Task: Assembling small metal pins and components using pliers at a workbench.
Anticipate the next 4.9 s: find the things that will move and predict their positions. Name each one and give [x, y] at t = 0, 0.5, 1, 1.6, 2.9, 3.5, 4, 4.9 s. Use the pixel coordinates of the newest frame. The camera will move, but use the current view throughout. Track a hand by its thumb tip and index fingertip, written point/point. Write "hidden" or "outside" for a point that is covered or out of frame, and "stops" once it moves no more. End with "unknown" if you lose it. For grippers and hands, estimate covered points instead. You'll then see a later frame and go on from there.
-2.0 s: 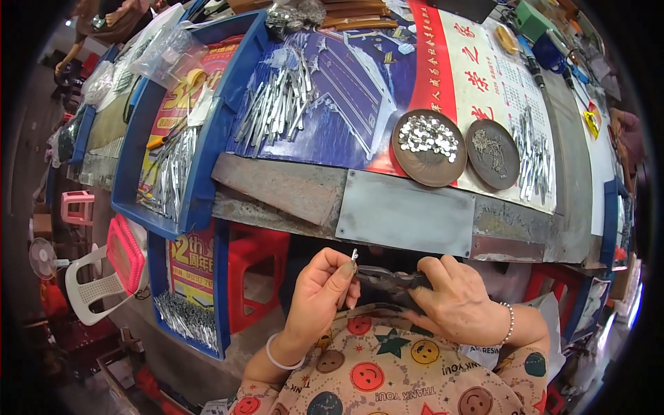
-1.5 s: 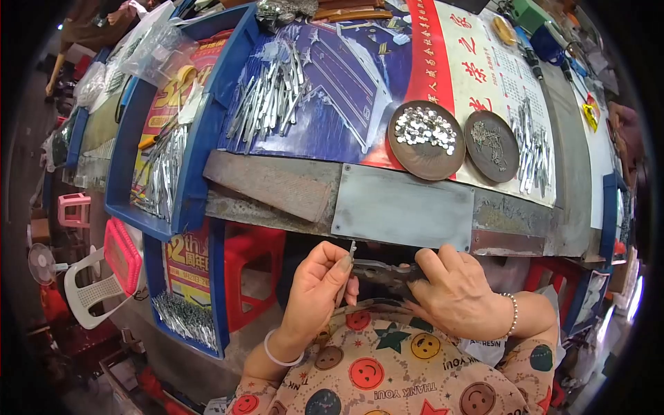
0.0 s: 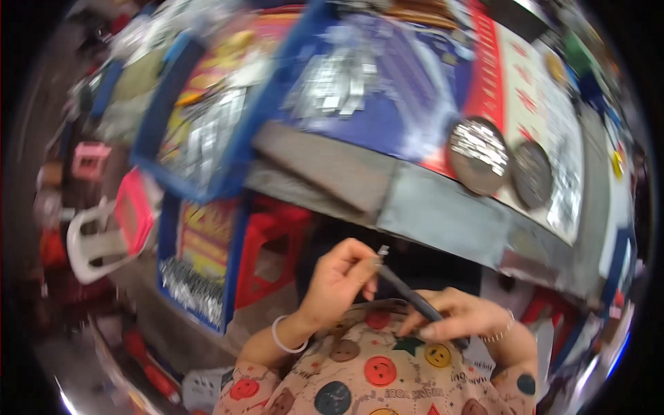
black-handled pliers: [412, 297] [392, 296] [389, 292] [439, 287] [455, 216] [437, 263] [436, 267] [425, 269]
thin silver metal strip: hidden hidden hidden hidden [402, 192] [386, 221] [397, 239] [386, 239]
left hand: [371, 257]/[370, 261] [184, 286]/[185, 286] [190, 273]/[189, 268] [367, 94]/[359, 86] [408, 201]/[407, 185] [373, 219]/[384, 217] [390, 240]/[392, 244] [380, 241]/[381, 245]
right hand: [423, 340]/[406, 332] [397, 323]/[399, 311] [395, 327]/[398, 313] [436, 315]/[437, 307] [455, 265]/[474, 249] [435, 301]/[451, 283] [438, 308]/[458, 293] [427, 307]/[440, 290]

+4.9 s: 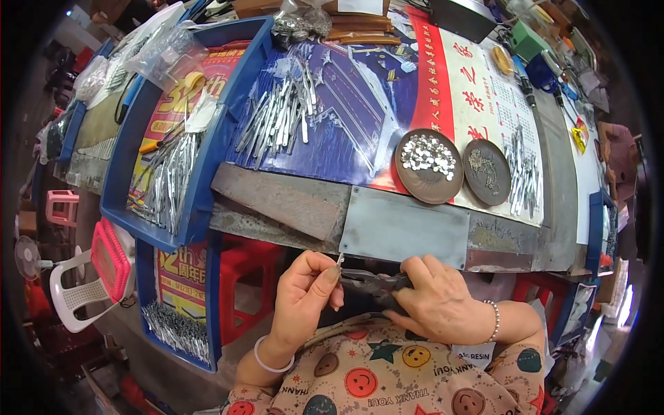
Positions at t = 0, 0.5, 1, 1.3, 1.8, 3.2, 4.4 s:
black-handled pliers: [385, 284] [383, 286] [377, 291] [379, 288] [362, 301] [391, 302] [374, 312]
left hand: [333, 269]/[335, 271] [331, 273]/[332, 275] [323, 273]/[327, 276] [324, 274]/[328, 278] [324, 276]/[326, 278] [301, 151]/[306, 141] [290, 69]/[295, 72]
right hand: [396, 318]/[404, 300] [396, 317]/[407, 302] [387, 327]/[395, 305] [389, 324]/[400, 304] [381, 345]/[370, 329] [397, 328]/[401, 322] [384, 337]/[387, 327]

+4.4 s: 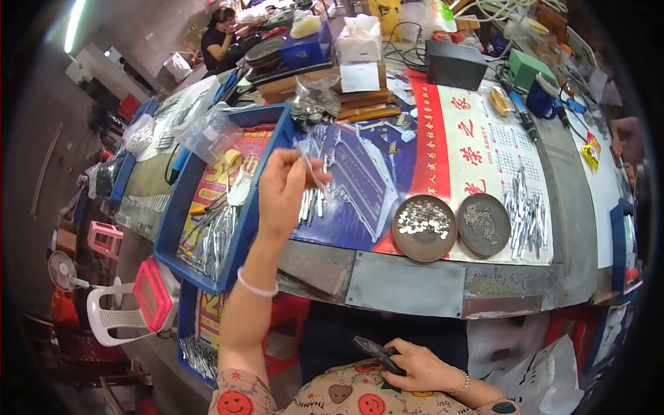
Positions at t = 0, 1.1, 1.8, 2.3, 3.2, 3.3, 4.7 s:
black-handled pliers: [381, 355] [395, 312] [379, 325] [378, 328] [378, 329] [378, 329] [353, 353]
thin silver metal strip: [312, 171] [338, 286] [320, 295] [333, 313] [335, 308] [336, 308] hidden
left hand: [299, 161]/[304, 163] [339, 286]/[336, 279] [312, 292]/[320, 293] [327, 312]/[333, 314] [328, 310]/[333, 313] [329, 311]/[333, 314] [204, 353]/[202, 350]
right hand: [386, 377]/[393, 369] [384, 325]/[390, 317] [386, 352]/[397, 336] [390, 361]/[402, 343] [386, 361]/[399, 343] [387, 361]/[399, 343] [365, 380]/[375, 368]

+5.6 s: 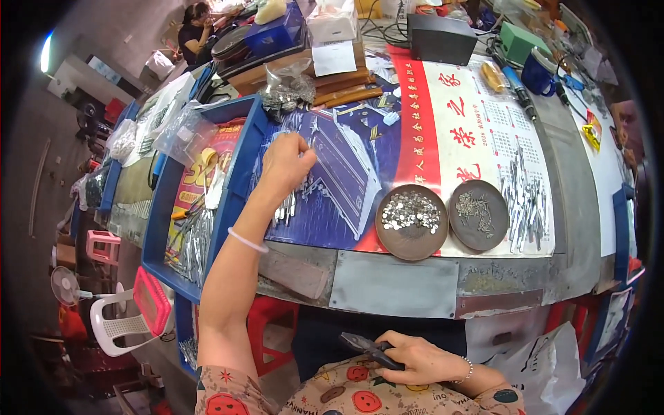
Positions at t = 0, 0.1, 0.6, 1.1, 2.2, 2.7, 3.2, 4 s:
black-handled pliers: [375, 351] [371, 354] [374, 339] [343, 296] [370, 326] [365, 335] [372, 327] [357, 345]
thin silver metal strip: hidden [306, 144] [301, 266] [304, 278] [323, 310] [326, 312] [326, 312] [322, 320]
left hand: [309, 155]/[301, 155] [304, 151]/[296, 151] [299, 271]/[297, 259] [311, 287]/[313, 280] [315, 312]/[319, 315] [319, 312]/[322, 311] [318, 316]/[322, 313] [312, 324]/[315, 322]
right hand: [382, 376]/[387, 367] [379, 380]/[384, 370] [371, 368]/[380, 358] [355, 337]/[371, 324] [381, 360]/[397, 345] [377, 380]/[388, 361] [381, 360]/[394, 342] [371, 388]/[363, 375]

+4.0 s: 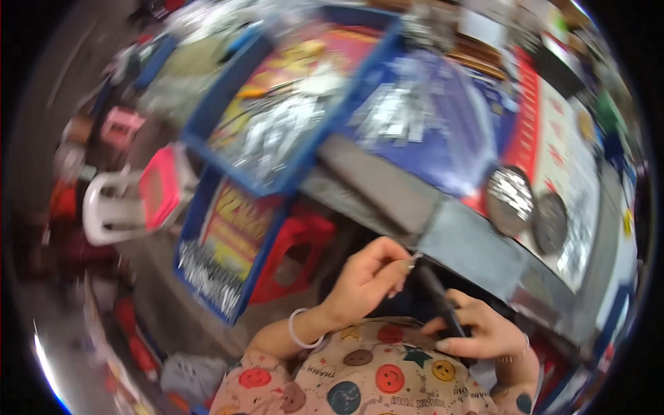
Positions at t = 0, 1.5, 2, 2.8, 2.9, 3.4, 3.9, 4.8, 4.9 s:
black-handled pliers: [440, 299] [426, 320] [422, 310] [418, 315] [425, 312] [420, 316] [420, 319] [474, 276] [478, 263]
thin silver metal strip: hidden hidden hidden hidden hidden hidden [447, 65] [439, 208] [443, 216]
left hand: [401, 261]/[402, 261] [387, 217]/[411, 184] [553, 367]/[526, 369] [442, 184]/[425, 229] [457, 115]/[448, 115] [411, 89]/[400, 85] [438, 79]/[429, 80] [431, 214]/[438, 205] [442, 218]/[447, 208]
right hand: [443, 350]/[431, 334] [423, 355]/[433, 343] [424, 354]/[435, 341] [423, 347]/[428, 334] [428, 342]/[434, 332] [423, 349]/[430, 337] [416, 351]/[423, 337] [451, 311]/[458, 299] [460, 296]/[474, 286]

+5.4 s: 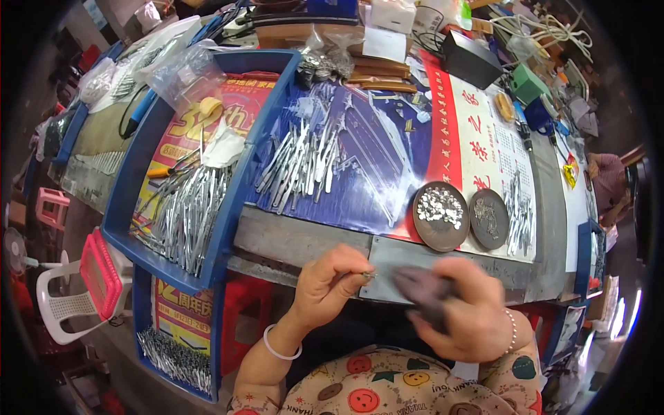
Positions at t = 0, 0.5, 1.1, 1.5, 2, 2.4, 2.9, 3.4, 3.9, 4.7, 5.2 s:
black-handled pliers: [426, 290] [395, 313] [389, 318] [388, 323] [383, 313] [383, 312] [380, 318] [378, 320] [383, 333] [372, 323] [377, 333]
thin silver metal strip: [367, 275] [345, 292] [354, 304] [341, 293] [347, 299] [349, 296] [343, 297] [343, 301] [336, 301] [338, 305] [332, 304]
left hand: [366, 275]/[367, 266] [337, 293]/[343, 292] [348, 307]/[349, 306] [337, 298]/[338, 299] [343, 303]/[343, 304] [344, 301]/[343, 303] [339, 300]/[339, 304] [338, 303]/[337, 305] [332, 304]/[331, 304] [333, 309]/[333, 311] [326, 309]/[328, 311]
right hand: [414, 310]/[428, 299] [402, 344]/[415, 327] [406, 349]/[417, 331] [400, 368]/[403, 343] [398, 348]/[406, 330] [401, 337]/[413, 327] [397, 349]/[407, 332] [404, 340]/[411, 333] [396, 371]/[382, 368] [390, 355]/[399, 336] [393, 374]/[384, 362]

